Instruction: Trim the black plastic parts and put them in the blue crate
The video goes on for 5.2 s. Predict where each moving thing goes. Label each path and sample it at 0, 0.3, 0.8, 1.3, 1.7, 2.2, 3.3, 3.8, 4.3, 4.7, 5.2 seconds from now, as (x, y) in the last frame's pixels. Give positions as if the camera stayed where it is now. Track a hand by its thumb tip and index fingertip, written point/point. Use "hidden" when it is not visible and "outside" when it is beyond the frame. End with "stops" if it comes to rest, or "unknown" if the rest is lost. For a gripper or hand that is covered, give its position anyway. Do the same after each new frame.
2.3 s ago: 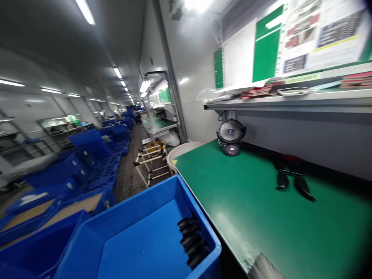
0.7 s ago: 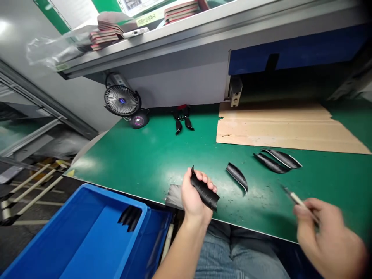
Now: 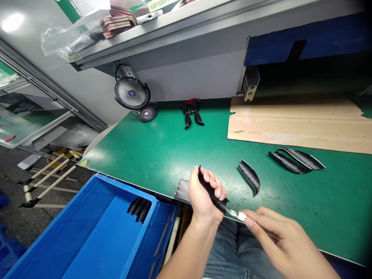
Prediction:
curved black plastic part: (212, 191) (211, 191) (212, 189) (219, 193) (219, 193) (219, 194) (220, 167) stops
curved black plastic part: (250, 176) (250, 176) (250, 176) (250, 176) (250, 176) (250, 176) (250, 176) (257, 214) (212, 183) (213, 188) (211, 189)
white-handled trimming knife: (242, 218) (242, 215) (241, 211) (262, 210) (274, 216) (247, 216) (258, 213) (298, 218) (265, 219) (241, 220) (238, 216)
left hand: (199, 167)/(206, 181) (197, 164)/(208, 180) (196, 165)/(208, 179) (208, 171)/(210, 174) (217, 176)/(213, 175) (217, 174)/(213, 174) (215, 152)/(218, 158) (243, 168)/(257, 187) (198, 159)/(207, 165) (196, 160)/(208, 170) (191, 163)/(208, 176)
right hand: (248, 225)/(243, 229) (246, 223)/(240, 219) (249, 221)/(241, 211) (237, 209)/(237, 207) (250, 208)/(242, 209) (255, 227)/(246, 206) (251, 212)/(248, 197) (291, 209)/(274, 201) unknown

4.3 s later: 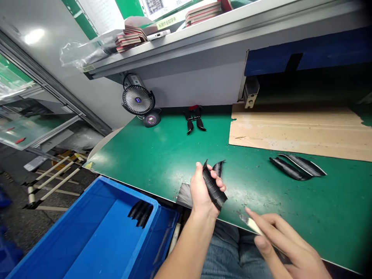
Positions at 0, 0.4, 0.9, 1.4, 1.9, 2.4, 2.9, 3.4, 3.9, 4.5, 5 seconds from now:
curved black plastic part: (213, 187) (215, 191) (213, 192) (211, 191) (211, 187) (204, 154) (206, 165) stops
curved black plastic part: (289, 169) (289, 169) (289, 169) (289, 169) (289, 169) (289, 169) (260, 178) (238, 191) (214, 190) (217, 185) (213, 193)
white-handled trimming knife: (266, 223) (241, 223) (239, 220) (241, 219) (268, 220) (284, 218) (285, 194) (281, 217) (250, 217) (245, 210) (243, 213)
left hand: (200, 163)/(209, 168) (198, 164)/(210, 173) (194, 166)/(209, 179) (192, 166)/(204, 174) (201, 167)/(206, 170) (206, 153)/(208, 152) (232, 165)/(235, 173) (237, 171)/(231, 176) (200, 167)/(201, 185) (197, 165)/(207, 184) (202, 171)/(201, 188)

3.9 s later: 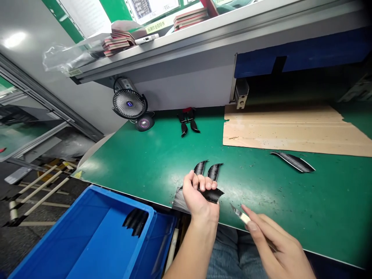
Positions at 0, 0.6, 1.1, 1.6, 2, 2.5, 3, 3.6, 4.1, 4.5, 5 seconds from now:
curved black plastic part: (208, 194) (211, 190) (207, 196) (204, 201) (204, 201) (205, 200) (213, 201) (226, 193) (271, 176) stops
curved black plastic part: (294, 162) (294, 162) (294, 162) (294, 162) (294, 162) (294, 162) (294, 162) (294, 162) (297, 157) (238, 186) (213, 195)
white-handled trimming knife: (245, 219) (240, 212) (239, 215) (237, 215) (236, 215) (238, 213) (256, 207) (268, 208) (325, 167) (271, 206) (245, 215)
left hand: (194, 172)/(195, 189) (191, 170)/(202, 189) (196, 175)/(195, 193) (199, 179)/(197, 199) (200, 179)/(198, 199) (200, 179)/(198, 197) (214, 175)/(214, 195) (228, 169)/(230, 178) (250, 179)/(240, 172) (231, 164)/(238, 171) (198, 172)/(198, 192)
right hand: (251, 228)/(241, 209) (245, 222)/(235, 207) (244, 223)/(234, 211) (241, 223)/(231, 212) (241, 223)/(233, 217) (246, 221)/(239, 212) (237, 206)/(235, 209) (256, 199)/(254, 202) (309, 166)/(316, 168) (259, 199)/(253, 196) (249, 230)/(240, 210)

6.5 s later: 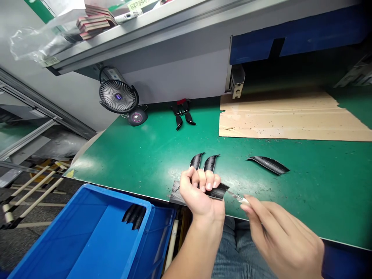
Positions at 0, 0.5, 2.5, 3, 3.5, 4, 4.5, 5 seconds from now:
curved black plastic part: (210, 164) (210, 164) (200, 231) (186, 215) (174, 205) (174, 198) (175, 200) (184, 210)
curved black plastic part: (208, 190) (205, 185) (268, 168) stops
white-handled trimming knife: (245, 202) (270, 202) hidden hidden hidden hidden hidden hidden
left hand: (192, 168)/(194, 188) (190, 165)/(195, 185) (180, 226)/(187, 227) (149, 180)/(152, 178) (148, 182)/(150, 180) stops
right hand: (250, 211)/(248, 202) (245, 197)/(245, 205) (219, 239)/(211, 215) (191, 217)/(185, 201) (185, 217)/(182, 198) (189, 214)/(189, 195) (190, 210)/(188, 193) (188, 214)/(187, 194)

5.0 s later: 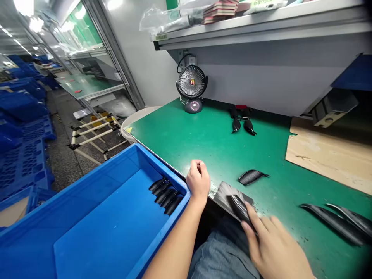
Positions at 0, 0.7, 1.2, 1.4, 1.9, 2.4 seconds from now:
curved black plastic part: (240, 209) (223, 194) (231, 197) (244, 216) (236, 204) (282, 205)
left hand: (199, 164)/(202, 165) (200, 164)/(202, 165) (200, 164)/(202, 165) (201, 164)/(203, 165) (201, 164)/(203, 165) (225, 164)/(227, 164)
right hand: (238, 215)/(241, 195) (248, 222)/(238, 201) (244, 216)/(242, 197) (243, 215)/(242, 196) (242, 212)/(239, 194) (299, 224)/(297, 204)

